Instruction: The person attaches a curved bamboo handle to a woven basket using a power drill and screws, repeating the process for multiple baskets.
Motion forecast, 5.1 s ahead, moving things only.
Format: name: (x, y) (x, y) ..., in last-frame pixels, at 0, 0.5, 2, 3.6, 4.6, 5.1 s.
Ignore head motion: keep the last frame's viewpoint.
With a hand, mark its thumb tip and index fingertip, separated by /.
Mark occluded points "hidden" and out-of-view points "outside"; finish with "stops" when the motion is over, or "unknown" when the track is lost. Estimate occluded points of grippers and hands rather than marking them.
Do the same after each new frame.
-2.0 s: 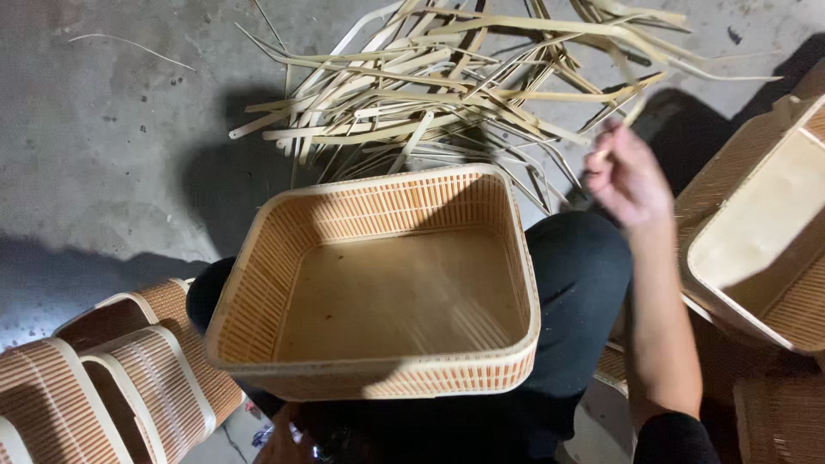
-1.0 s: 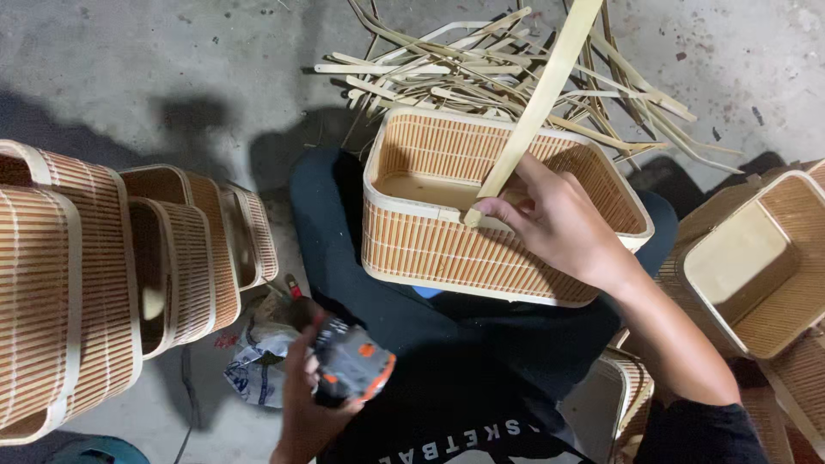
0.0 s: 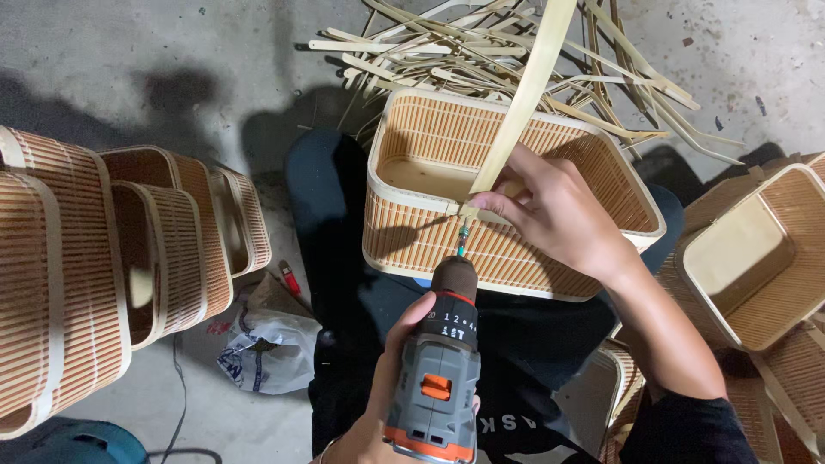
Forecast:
rectangular woven bamboo basket: (503, 196) (505, 196) (497, 199) (503, 199) (480, 208) (480, 208)
grey and orange cordless drill: (438, 367) (452, 364) (451, 367) (379, 344) (349, 361) (349, 361)
curved bamboo handle strip: (526, 93) (520, 94) (507, 96) (508, 93) (440, 47) (440, 47)
left hand: (419, 300)/(450, 349) (414, 303)/(466, 339) (467, 392)/(431, 313) (385, 361)/(365, 311) (285, 330)/(280, 339) (286, 330)/(281, 339)
right hand: (477, 203)/(479, 170) (474, 208)/(473, 171) (467, 209)/(473, 180) (468, 208)/(469, 167) (563, 157)/(555, 146) (640, 134)/(636, 140)

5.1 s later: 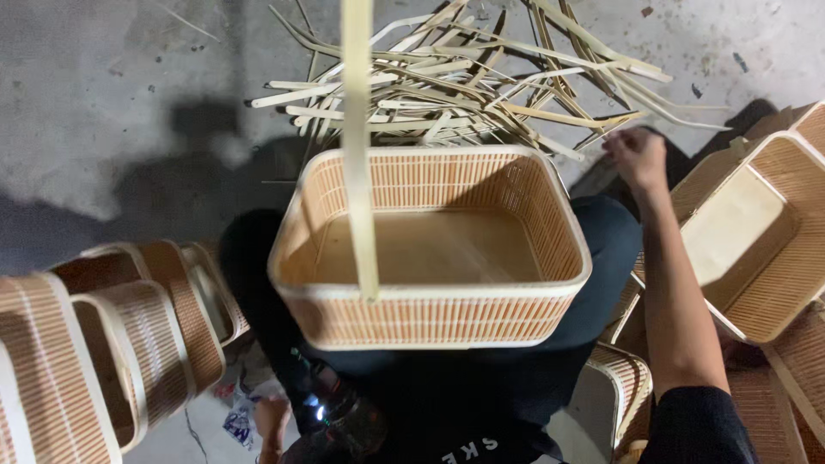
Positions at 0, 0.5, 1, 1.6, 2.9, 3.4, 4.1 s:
rectangular woven bamboo basket: (432, 247) (432, 247) (432, 247) (432, 247) (413, 268) stops
grey and orange cordless drill: (333, 412) (333, 412) (333, 412) (333, 412) (333, 412) (333, 412) outside
curved bamboo handle strip: hidden (523, 159) (540, 163) (702, 81) (516, 200) (508, 204) (512, 210)
left hand: (278, 381)/(276, 390) (290, 382)/(285, 389) (286, 380)/(283, 381) (229, 359)/(227, 348) (280, 353)/(260, 346) (295, 397)/(272, 381) outside/(277, 454)
right hand: (608, 128)/(606, 133) (544, 183)/(553, 167) (574, 169)/(575, 173) (789, 156)/(776, 149) (495, 313)/(494, 289) (488, 316)/(485, 289) (489, 327)/(486, 305)

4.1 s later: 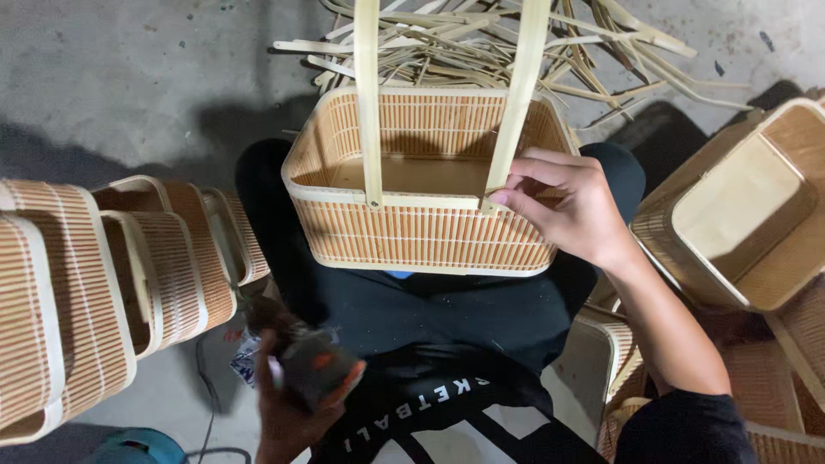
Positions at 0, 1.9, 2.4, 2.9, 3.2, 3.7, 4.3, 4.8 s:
rectangular woven bamboo basket: (432, 183) (464, 169) (464, 148) (425, 179) (435, 189) stops
grey and orange cordless drill: (309, 361) hidden hidden (481, 295) (479, 343) (491, 358) (492, 359) (446, 370)
curved bamboo handle strip: (523, 80) (539, 87) (538, 93) outside (537, 11) (532, 43) (533, 60) (538, 61)
right hand: (499, 199)/(497, 178) (511, 197)/(513, 177) (505, 177)/(511, 147) (492, 202)/(487, 179) (496, 219)/(496, 195) (499, 220)/(500, 197) (501, 224)/(502, 200) (507, 218)/(506, 191)

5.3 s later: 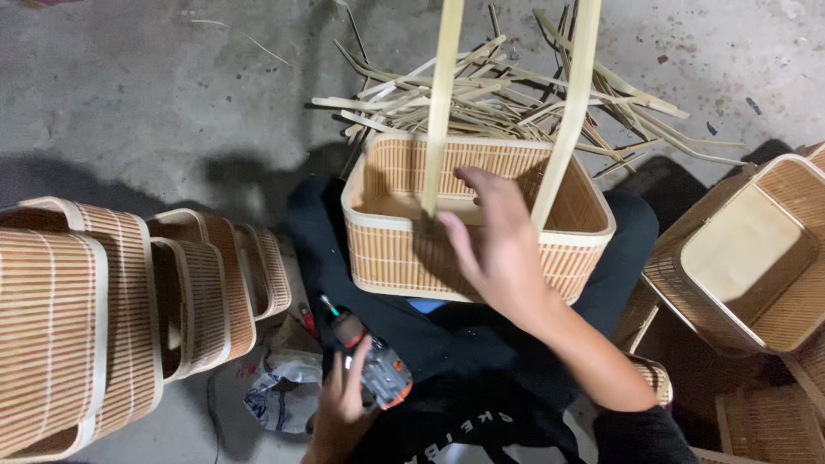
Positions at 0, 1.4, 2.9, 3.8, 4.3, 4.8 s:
rectangular woven bamboo basket: (474, 219) (535, 290) (462, 216) (452, 220) (456, 222) (449, 217)
curved bamboo handle strip: (442, 90) outside (593, 96) (574, 124) (492, 92) (490, 107)
left hand: (390, 391)/(363, 334) outside (480, 258)/(490, 223) (513, 267)/(507, 238) (490, 218)/(484, 207) (491, 223)/(478, 209)
right hand: (450, 219)/(470, 183) (651, 194)/(630, 206) (730, 137)/(705, 130) (526, 231)/(529, 221) (524, 239)/(528, 231) (501, 251)/(524, 226)

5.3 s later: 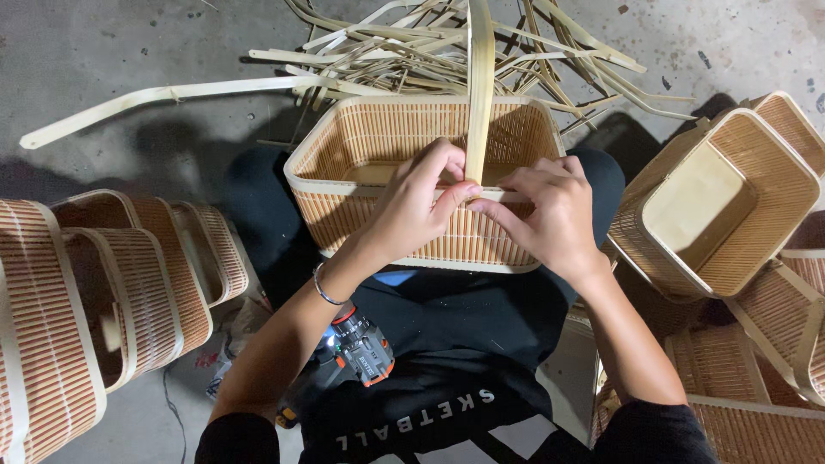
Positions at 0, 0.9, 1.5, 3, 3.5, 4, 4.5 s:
rectangular woven bamboo basket: (425, 183) (430, 180) (435, 186) (454, 179) (458, 166) (442, 183) (444, 179)
grey and orange cordless drill: (358, 348) (358, 348) (358, 348) (358, 348) (358, 348) (357, 339) (331, 343)
curved bamboo handle strip: (481, 58) (480, 53) (493, 51) (569, 59) (617, 45) (547, 76) (537, 77)
left hand: (476, 186)/(461, 171) (250, 324)/(243, 321) (262, 347)/(263, 350) (312, 255)/(313, 250) (301, 279)/(318, 269) (341, 372)/(361, 314) (352, 376)/(311, 323)
right hand: (477, 209)/(505, 192) (478, 207)/(505, 196) (485, 205)/(494, 185) (514, 217)/(525, 197) (528, 199)/(537, 181) (500, 227)/(506, 211) (496, 226)/(507, 210)

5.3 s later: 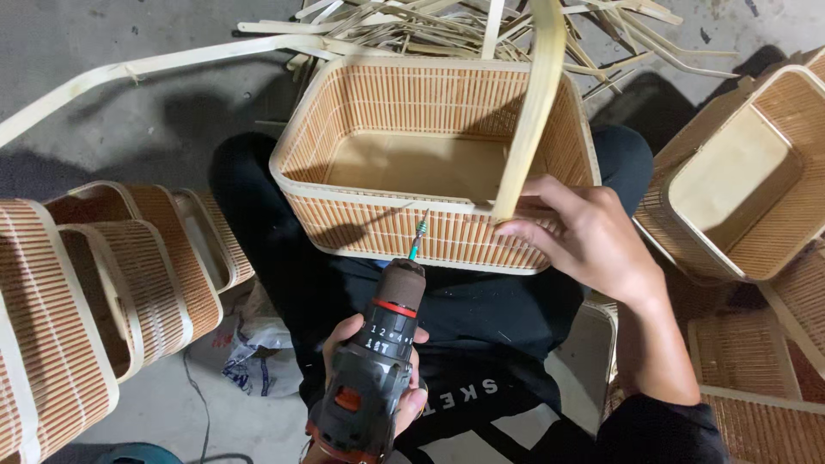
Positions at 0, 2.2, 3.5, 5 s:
grey and orange cordless drill: (374, 374) (470, 373) (489, 368) (464, 374)
curved bamboo handle strip: (547, 58) (528, 64) (511, 73) (517, 83)
left hand: (423, 391)/(357, 314) (488, 412)/(441, 337) (470, 420)/(459, 334) (479, 395)/(451, 333)
right hand: (508, 233)/(513, 201) (493, 228)/(504, 208) (488, 229)/(497, 208) (489, 242)/(500, 220)

